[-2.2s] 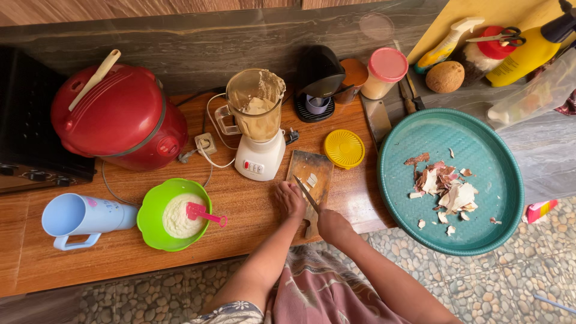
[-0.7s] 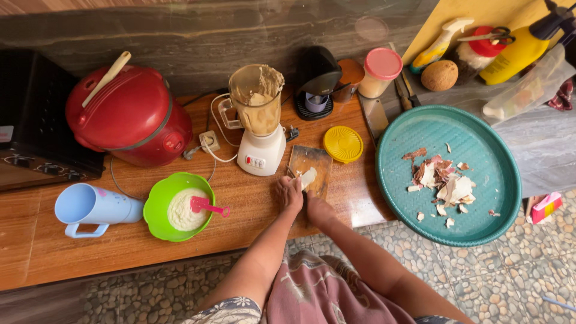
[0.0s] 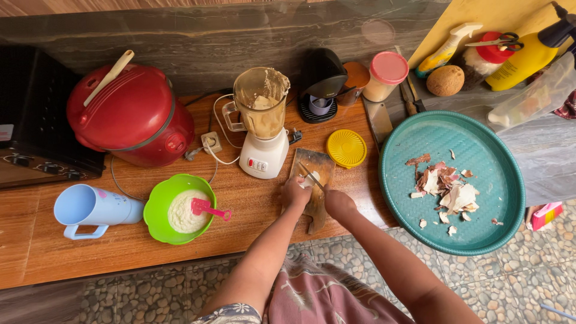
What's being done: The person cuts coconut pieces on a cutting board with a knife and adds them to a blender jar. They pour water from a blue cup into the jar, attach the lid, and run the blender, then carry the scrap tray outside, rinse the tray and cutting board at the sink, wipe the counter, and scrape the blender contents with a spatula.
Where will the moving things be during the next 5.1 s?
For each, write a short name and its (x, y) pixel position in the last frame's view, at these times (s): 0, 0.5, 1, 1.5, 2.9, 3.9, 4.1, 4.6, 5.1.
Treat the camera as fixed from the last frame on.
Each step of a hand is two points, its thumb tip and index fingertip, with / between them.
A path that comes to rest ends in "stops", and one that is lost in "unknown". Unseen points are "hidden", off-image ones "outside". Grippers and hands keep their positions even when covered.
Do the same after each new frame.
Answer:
small kitchen knife: (319, 184) (315, 182) (318, 182) (315, 187) (316, 192) (310, 194) (307, 191) (315, 199) (311, 196)
white coconut pieces: (305, 182) (305, 181) (304, 179) (300, 183) (302, 193) stops
left hand: (310, 188)/(303, 182) (307, 185)/(305, 181) (304, 183)/(302, 181) (305, 186)/(303, 186) (313, 199)/(299, 185) (306, 193)/(298, 191) stops
right hand: (332, 198)/(331, 193) (326, 198)/(327, 191) (325, 196)/(327, 191) (326, 207)/(327, 197) (326, 209)/(327, 203) (318, 214)/(320, 201) (320, 209)/(320, 202) (326, 216)/(327, 208) (321, 217)/(322, 205)

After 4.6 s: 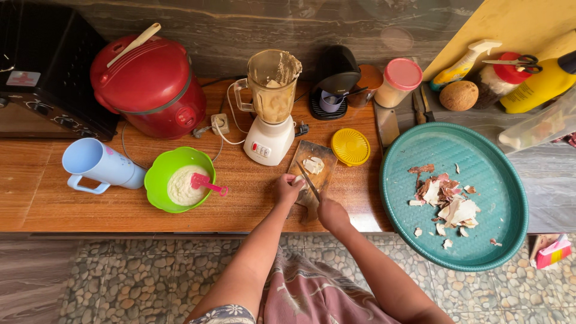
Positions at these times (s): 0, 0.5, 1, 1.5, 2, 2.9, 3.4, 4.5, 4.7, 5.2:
small kitchen knife: (313, 188) (310, 185) (312, 183) (313, 190) (310, 187) (314, 184) (309, 186) (316, 176) (318, 183) (315, 181)
right hand: (321, 205)/(323, 198) (316, 206)/(319, 195) (313, 194)/(316, 190) (326, 212)/(326, 206) (320, 202)/(320, 196) (321, 201)/(322, 198) (321, 206)/(322, 196) (323, 194)/(324, 187) (328, 197)/(328, 192) (327, 199)/(327, 194)

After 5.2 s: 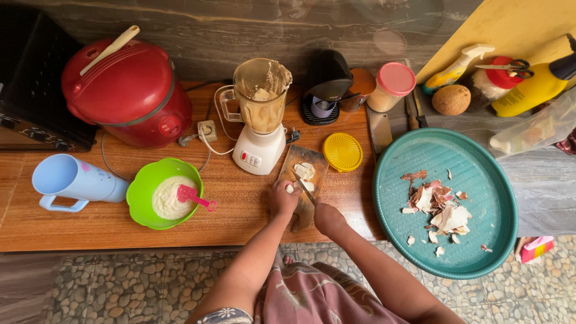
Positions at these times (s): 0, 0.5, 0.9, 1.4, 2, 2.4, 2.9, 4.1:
small kitchen knife: (308, 193) (306, 189) (304, 194) (302, 189) (299, 201) (299, 201) (302, 200) (310, 198)
right hand: (320, 211)/(320, 205) (315, 205)/(316, 194) (318, 216)/(318, 211) (312, 206)/(312, 201) (311, 223)/(312, 211) (305, 213)/(306, 207) (315, 218)/(314, 213) (312, 209)/(311, 209)

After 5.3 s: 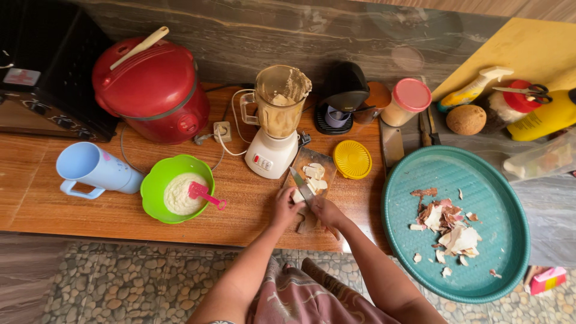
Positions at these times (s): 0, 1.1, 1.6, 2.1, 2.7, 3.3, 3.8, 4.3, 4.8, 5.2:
small kitchen knife: (307, 193) (307, 197) (306, 198) (311, 201) (311, 209) (311, 200) (311, 210) (309, 203) (311, 214) (306, 206)
left hand: (304, 204)/(296, 189) (304, 195)/(295, 191) (305, 197)/(296, 191) (308, 206)/(300, 199) stops
right hand: (314, 208)/(312, 203) (317, 219)/(319, 212) (315, 217)/(316, 211) (316, 218)/(318, 216) (321, 234)/(323, 226) (316, 214)/(319, 215) (321, 233)/(323, 223) (315, 217)/(317, 215) (323, 238)/(322, 232) (317, 228)/(318, 219)

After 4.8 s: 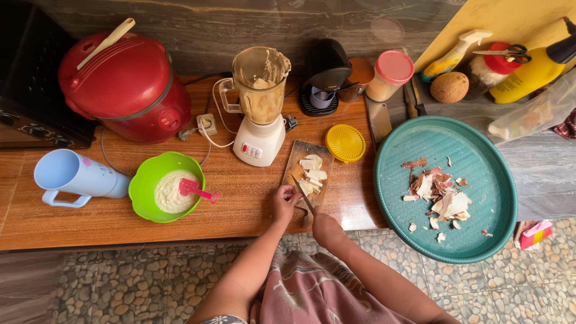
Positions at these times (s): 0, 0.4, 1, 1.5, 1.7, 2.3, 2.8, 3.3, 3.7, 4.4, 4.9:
small kitchen knife: (306, 200) (301, 193) (307, 191) (303, 198) (302, 198) (300, 193) (299, 197) (297, 192) (297, 190) (299, 195) (297, 196)
left hand: (302, 195)/(294, 188) (302, 194)/(294, 188) (295, 195)/(290, 185) (294, 194)/(291, 192) stops
right hand: (320, 222)/(319, 216) (313, 213)/(313, 204) (312, 204)/(312, 201) (316, 218)/(316, 213) (314, 218)/(314, 210) (315, 209)/(315, 202) (311, 215)/(312, 209) (308, 209)/(308, 201) (308, 203)/(307, 196) (311, 217)/(311, 212) (310, 216)/(308, 209)

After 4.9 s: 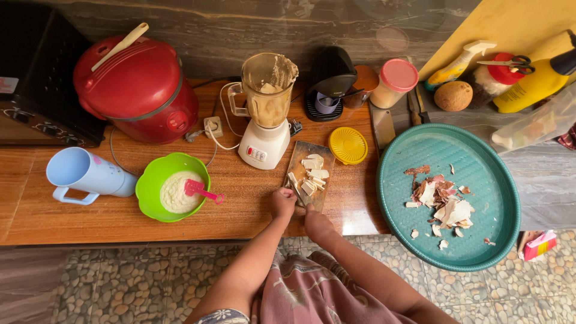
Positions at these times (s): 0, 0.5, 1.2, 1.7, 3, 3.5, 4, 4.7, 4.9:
small kitchen knife: (300, 199) (312, 195) (326, 194) (308, 200) (302, 199) (325, 187) (338, 184) (319, 190) (316, 188)
white coconut pieces: (292, 190) (295, 191) (309, 187) (285, 188) (298, 190) (302, 184) (318, 172) (312, 167) (310, 165)
left hand: (295, 194)/(293, 195) (292, 191)/(291, 188) (310, 195)/(309, 187) (289, 191)/(282, 188) (297, 193)/(292, 192) (307, 189)/(301, 177) (325, 185)/(310, 154) (322, 174)/(315, 158) (318, 173)/(315, 160)
right hand: (312, 218)/(311, 212) (318, 208)/(319, 203) (329, 211)/(334, 212) (316, 209)/(319, 214) (316, 219)/(315, 209) (327, 206)/(328, 201) (337, 186)/(340, 188) (317, 195)/(316, 191) (314, 195)/(312, 191)

